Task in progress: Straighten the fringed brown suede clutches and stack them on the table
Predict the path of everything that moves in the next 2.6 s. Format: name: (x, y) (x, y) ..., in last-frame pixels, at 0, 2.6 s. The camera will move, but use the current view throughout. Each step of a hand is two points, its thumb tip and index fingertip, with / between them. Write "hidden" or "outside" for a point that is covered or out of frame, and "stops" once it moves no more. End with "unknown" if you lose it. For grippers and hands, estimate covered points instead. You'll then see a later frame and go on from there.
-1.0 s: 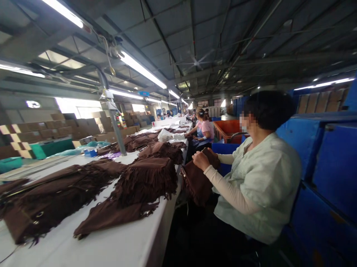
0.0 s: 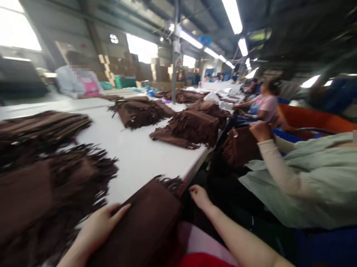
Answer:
fringed brown suede clutch: (144, 225) (152, 203)
right hand: (188, 195)/(186, 193) (181, 203)/(179, 204)

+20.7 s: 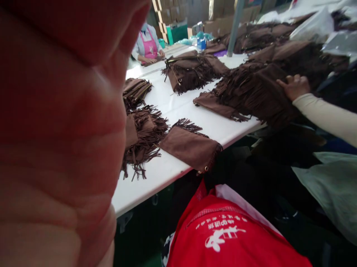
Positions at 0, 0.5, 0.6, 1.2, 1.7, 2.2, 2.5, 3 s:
right hand: (271, 89)/(290, 97) (288, 83)/(283, 92) (288, 82)/(287, 93) (217, 159)/(214, 152) (214, 168)/(211, 166) (211, 169)/(210, 170) (220, 170)/(215, 170) (215, 170)/(207, 165)

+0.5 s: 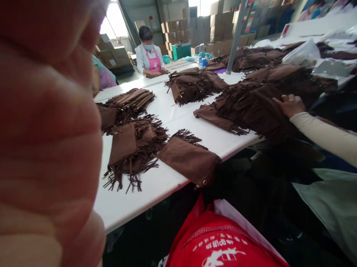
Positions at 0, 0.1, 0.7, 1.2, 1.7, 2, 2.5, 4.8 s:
fringed brown suede clutch: (189, 159) (189, 159) (188, 161) (190, 164) (191, 163) (190, 163) (189, 161) (204, 151)
right hand: (283, 102)/(280, 110) (283, 101)/(283, 111) (216, 173)/(213, 166) (212, 183)/(210, 180) (210, 183)/(209, 184) (219, 185)/(214, 184) (214, 185)/(206, 179) (234, 148)/(230, 148)

